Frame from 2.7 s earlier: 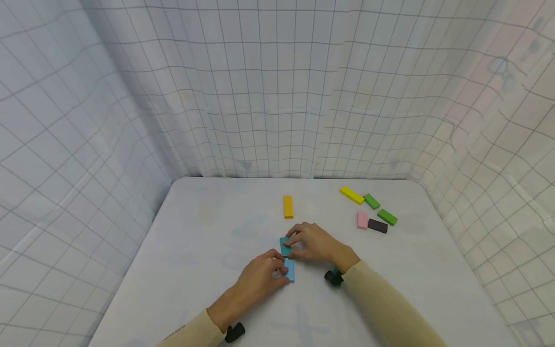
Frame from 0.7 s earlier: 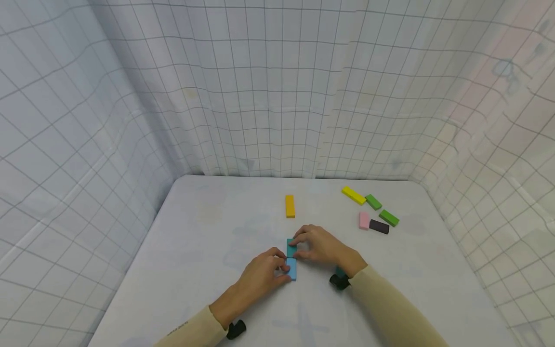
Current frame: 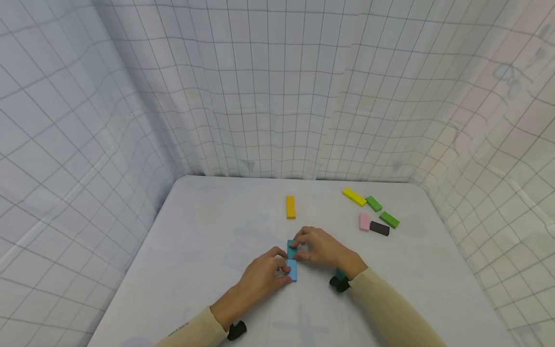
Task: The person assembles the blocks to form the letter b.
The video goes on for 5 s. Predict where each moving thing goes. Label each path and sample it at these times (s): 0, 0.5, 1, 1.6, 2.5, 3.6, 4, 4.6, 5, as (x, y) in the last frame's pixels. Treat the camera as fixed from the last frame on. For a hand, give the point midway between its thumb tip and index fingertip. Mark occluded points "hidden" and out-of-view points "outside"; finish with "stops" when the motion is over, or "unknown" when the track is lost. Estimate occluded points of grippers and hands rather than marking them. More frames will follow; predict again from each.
right hand: (283, 252) (284, 251) (285, 250) (286, 229) (282, 209) (280, 213) (283, 213) (285, 215) (285, 218)

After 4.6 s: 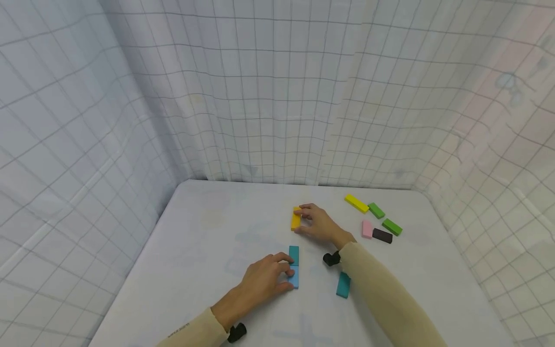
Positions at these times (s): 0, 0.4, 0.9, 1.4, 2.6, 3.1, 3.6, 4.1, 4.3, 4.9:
orange block: (297, 218) (297, 221) (295, 229) (295, 231) stops
right hand: (287, 220) (287, 223) (285, 230) (285, 233) (286, 236) (286, 236) (286, 235) (292, 225) (298, 223) (314, 216)

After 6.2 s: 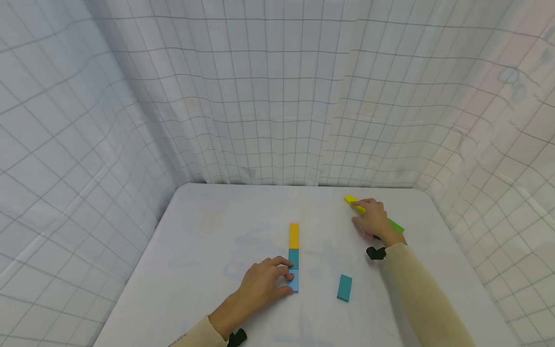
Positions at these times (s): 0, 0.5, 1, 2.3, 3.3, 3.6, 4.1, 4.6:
yellow block: (355, 203) (347, 208) (341, 213) (329, 217) (310, 212) (306, 211) (300, 210) (296, 211)
right hand: (343, 210) (338, 214) (332, 219) (320, 220) (303, 217) (298, 215) (292, 215) (288, 214)

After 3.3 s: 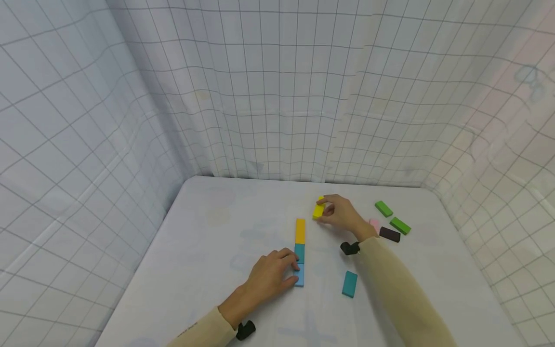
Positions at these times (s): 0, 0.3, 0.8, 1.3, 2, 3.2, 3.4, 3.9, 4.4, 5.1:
yellow block: (319, 207) (315, 206) (309, 204) (304, 205) stops
right hand: (309, 212) (305, 211) (298, 210) (294, 210) stops

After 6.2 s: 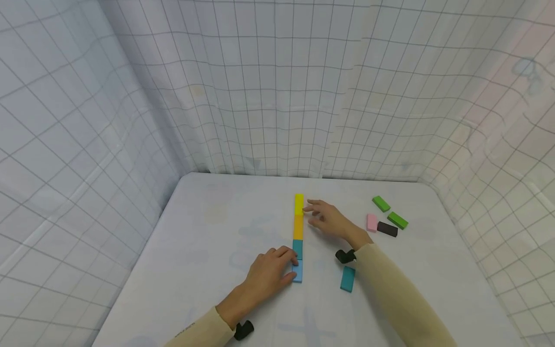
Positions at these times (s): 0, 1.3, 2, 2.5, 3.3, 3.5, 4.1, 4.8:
teal block: (348, 279) (348, 279) (348, 279) (348, 279) (349, 277) (349, 276) (348, 270) (344, 261)
right hand: (297, 215) (321, 242) (332, 258) (336, 276) (337, 279) (337, 278) (337, 273) (333, 262)

